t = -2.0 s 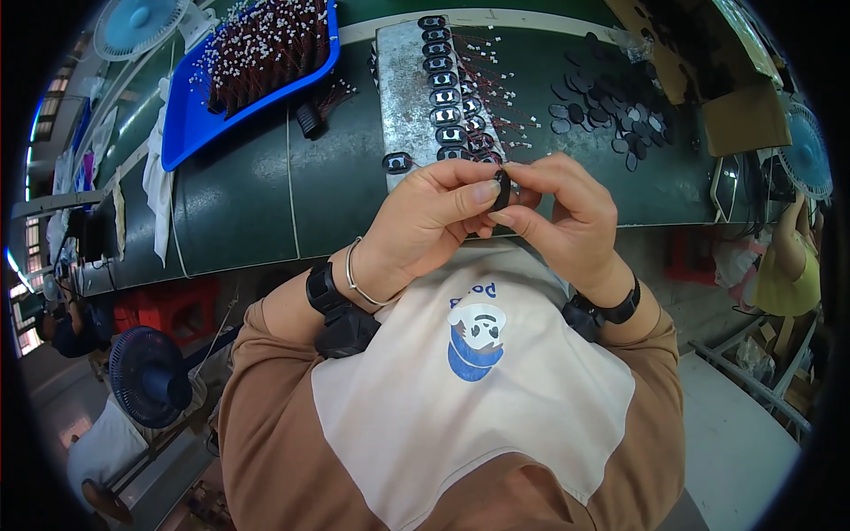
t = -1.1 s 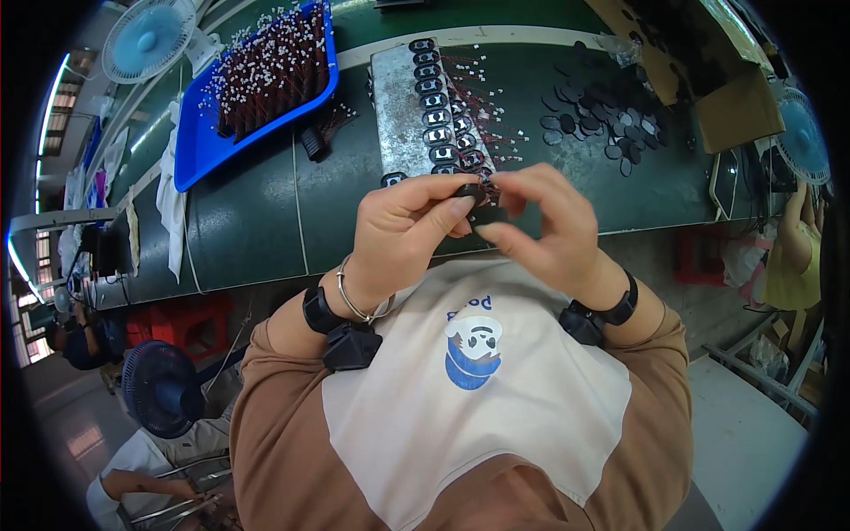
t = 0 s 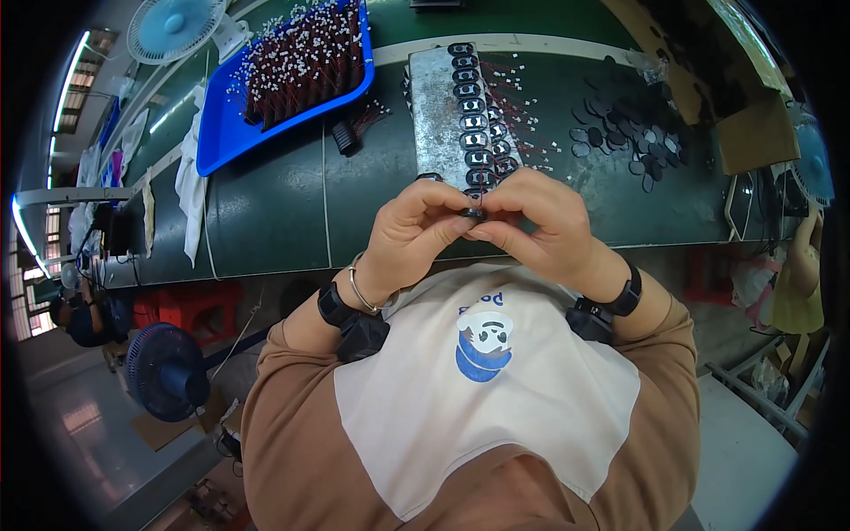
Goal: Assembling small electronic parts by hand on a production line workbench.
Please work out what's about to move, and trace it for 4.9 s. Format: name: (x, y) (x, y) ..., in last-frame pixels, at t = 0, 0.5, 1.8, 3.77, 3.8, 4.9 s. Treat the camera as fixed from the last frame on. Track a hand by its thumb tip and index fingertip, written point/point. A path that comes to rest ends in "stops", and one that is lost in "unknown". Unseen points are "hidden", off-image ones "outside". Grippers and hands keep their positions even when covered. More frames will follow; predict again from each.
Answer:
small black oval speaker with wires: (429, 179) (429, 179) (428, 184) (496, 228) (496, 228) (507, 255)
left hand: (463, 222)/(466, 204) (467, 232)/(470, 214) (430, 202)/(436, 173) (500, 230)/(507, 216) (500, 230)/(507, 216) (490, 248)/(493, 235)
right hand: (481, 230)/(487, 208) (486, 231)/(492, 220) (609, 209)/(611, 206) (527, 237)/(528, 230) (527, 236)/(527, 230) (518, 269)/(524, 239)

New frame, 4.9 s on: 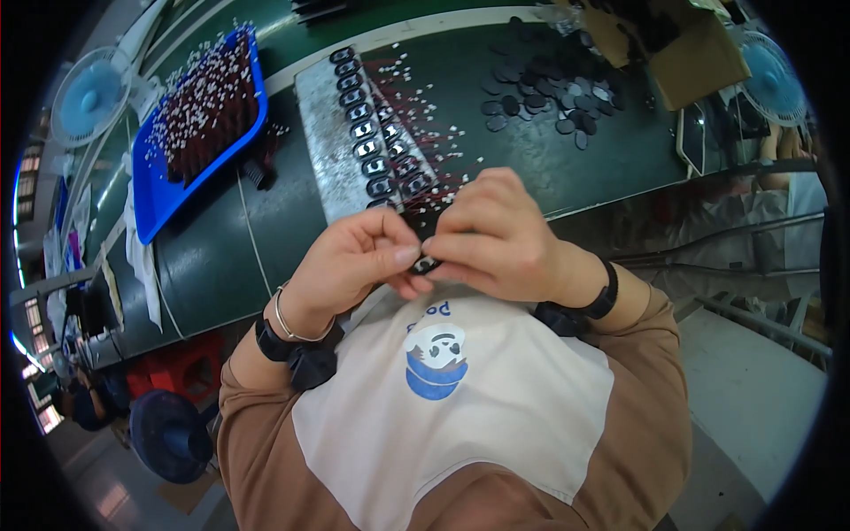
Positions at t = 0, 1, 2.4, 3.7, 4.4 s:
small black oval speaker with wires: (424, 263) (397, 271) (404, 225) (433, 213) (417, 212)
black oval pad: hidden (491, 126) (459, 214) (439, 211) (417, 209)
left hand: (406, 258)/(410, 242) (381, 276)/(396, 248) (387, 231)/(419, 203) (414, 206)/(440, 193) (415, 220)/(428, 196)
right hand: (445, 272)/(438, 242) (503, 130)/(502, 122) (468, 236)/(456, 181) (448, 232)/(433, 190) (430, 228)/(423, 200)

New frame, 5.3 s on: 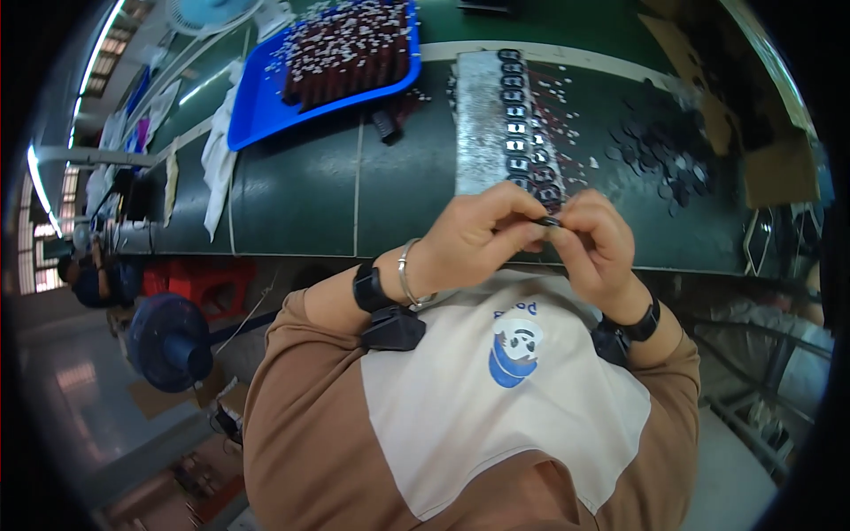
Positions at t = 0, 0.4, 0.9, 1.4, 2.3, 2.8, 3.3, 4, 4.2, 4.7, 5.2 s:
small black oval speaker with wires: (549, 222) (398, 141) hidden hidden hidden hidden hidden hidden hidden hidden hidden
small black oval speaker with wires: (510, 54) (510, 54) (510, 54) (502, 57) (565, 219) (555, 219) (557, 219) (556, 225) (559, 234) (544, 263) (525, 256)
left hand: (527, 228)/(533, 211) (398, 149)/(399, 139) (412, 122)/(405, 108) (501, 60)/(501, 52) (558, 214)/(568, 209) (560, 226)/(571, 215) (559, 222)/(567, 212) (560, 224)/(568, 214) (557, 231)/(564, 216) (537, 252)/(549, 243) (516, 257)/(536, 243)
right hand: (547, 236)/(559, 227) (609, 193)/(611, 183) (618, 209)/(620, 208) (620, 209)/(620, 208) (580, 229)/(591, 219) (579, 229)/(587, 222) (581, 236)/(588, 225) (576, 246)/(581, 232) (581, 244)/(596, 221) (557, 267)/(565, 242) (613, 161)/(608, 147)

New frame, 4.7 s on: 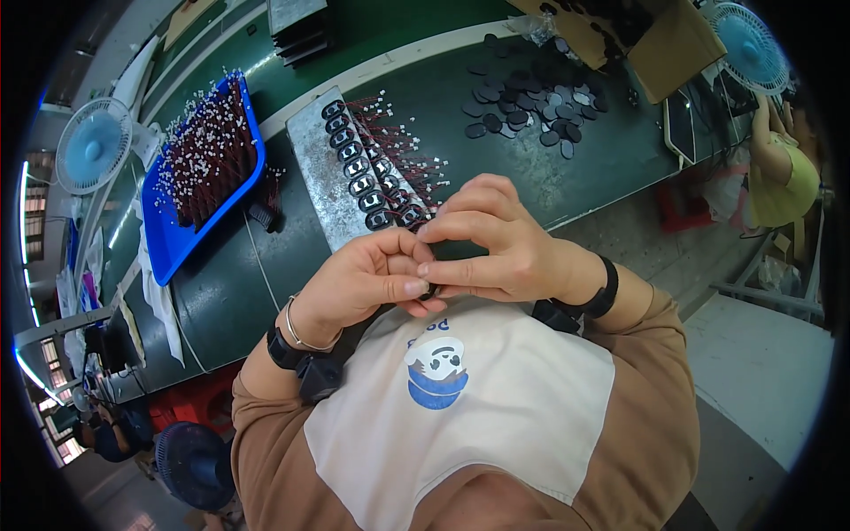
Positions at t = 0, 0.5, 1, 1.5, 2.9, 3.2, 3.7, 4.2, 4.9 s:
small black oval speaker with wires: (428, 288) (407, 290) (403, 292) (382, 302) (373, 295) (392, 291) (421, 252) (425, 241) (433, 225)
black oval pad: hidden hidden hidden hidden (504, 154) (487, 157) (449, 225) (460, 224) (439, 223)
left hand: (418, 280)/(432, 262) (396, 297)/(417, 270) (393, 297)/(411, 271) (372, 306)/(386, 277) (360, 304)/(378, 272) (379, 296)/(401, 266) (401, 252)/(429, 222) (409, 238)/(437, 211) (410, 222)/(435, 209)
right hand: (445, 283)/(433, 262) (486, 136)/(475, 125) (488, 142)/(483, 135) (531, 152)/(515, 135) (502, 161)/(504, 140) (484, 165)/(489, 146) (463, 239)/(449, 201) (461, 253)/(452, 201) (444, 249)/(436, 205)

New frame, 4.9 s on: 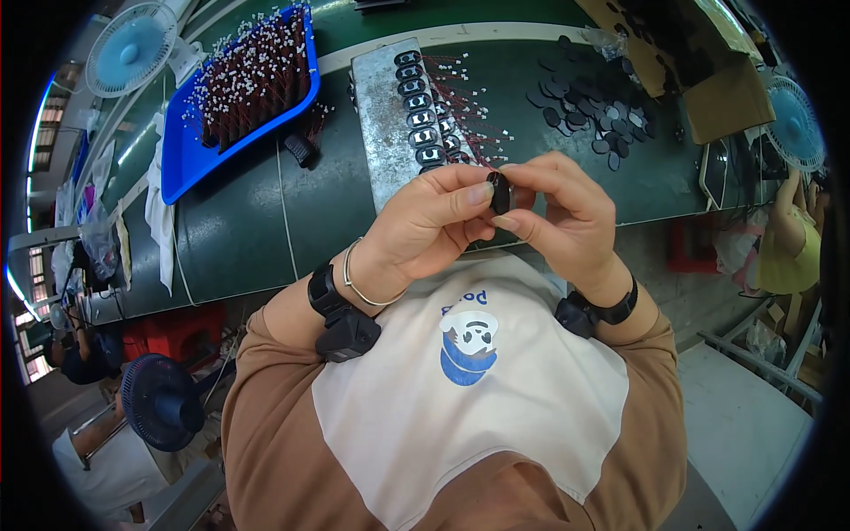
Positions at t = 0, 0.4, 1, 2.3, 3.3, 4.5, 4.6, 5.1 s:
small black oval speaker with wires: (495, 192) (497, 193) (502, 193) (477, 207) (481, 216) (313, 158) (311, 159) hidden
black oval pad: (502, 192) (503, 193) (508, 195) hidden (479, 212) hidden hidden hidden
left hand: (475, 183)/(499, 178) (480, 186)/(507, 180) (491, 204)/(505, 185) (469, 217)/(475, 199) (468, 224)/(469, 206) (319, 168)/(314, 161) (315, 168)/(310, 162) (355, 98)/(349, 72)
right hand: (500, 219)/(506, 173) (500, 217)/(507, 174) (499, 215)/(514, 178) (483, 215)/(493, 200) (495, 216)/(491, 198) (559, 174)/(556, 159) (563, 173)/(560, 160) (568, 183)/(565, 179)

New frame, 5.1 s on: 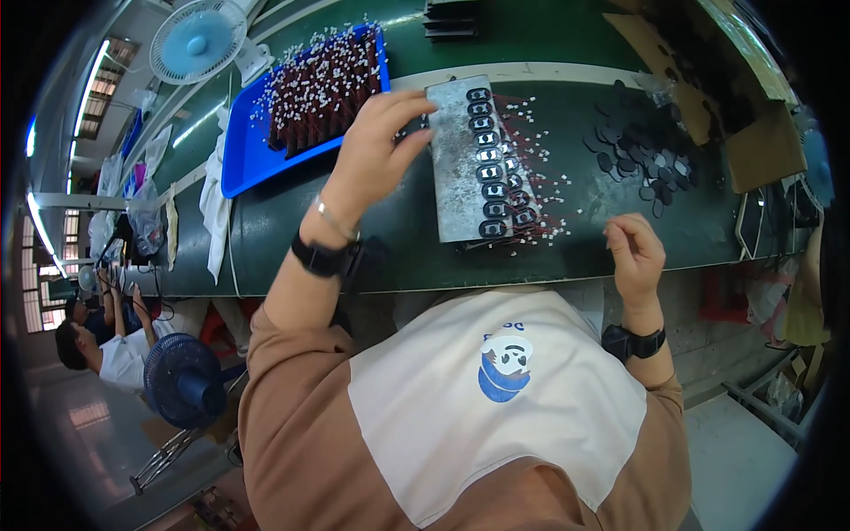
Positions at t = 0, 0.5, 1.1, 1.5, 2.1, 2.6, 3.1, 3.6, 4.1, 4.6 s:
small black oval speaker with wires: (478, 94) (467, 85) (468, 64) (541, 210) (550, 274) (548, 268) (548, 270) (550, 275) (551, 271) (548, 287)
left hand: (426, 127)/(423, 102) (471, 92)/(478, 82) (469, 69)/(472, 65) (528, 183)/(537, 176) (552, 265)/(562, 264) (556, 279)/(567, 265) (555, 277)/(563, 262) (554, 279)/(563, 267) (555, 269)/(562, 258) (548, 280)/(551, 270)
right hand: (614, 227)/(611, 224) (617, 248)/(617, 245) (602, 249)/(603, 246) (603, 264)/(623, 242) (570, 289)/(577, 280) (572, 280)/(578, 275) (573, 288)/(575, 278) (572, 291)/(575, 280) (570, 292)/(575, 277) (559, 300)/(570, 276)

